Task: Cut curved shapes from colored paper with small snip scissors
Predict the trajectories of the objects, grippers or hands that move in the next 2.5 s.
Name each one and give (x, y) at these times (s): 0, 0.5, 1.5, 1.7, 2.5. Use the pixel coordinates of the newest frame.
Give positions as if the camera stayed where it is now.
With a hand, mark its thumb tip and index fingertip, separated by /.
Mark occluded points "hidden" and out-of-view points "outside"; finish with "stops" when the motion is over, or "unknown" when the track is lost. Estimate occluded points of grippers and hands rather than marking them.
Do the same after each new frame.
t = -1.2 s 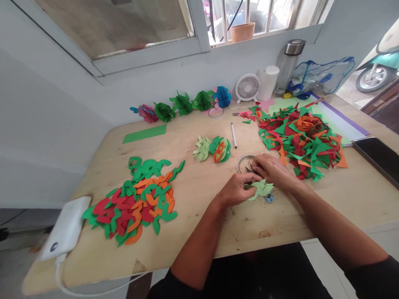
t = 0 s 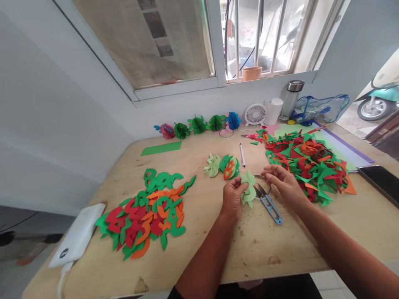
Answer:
light green paper cutout stack: (249, 188) (248, 195) (230, 196) (221, 199) (215, 199)
left hand: (252, 183)/(248, 180) (249, 181)/(248, 184) (235, 181)/(233, 182) (222, 185)/(222, 181) (256, 178)/(250, 181)
right hand: (266, 175)/(264, 170) (253, 177)/(252, 167) (258, 172)/(259, 163) stops

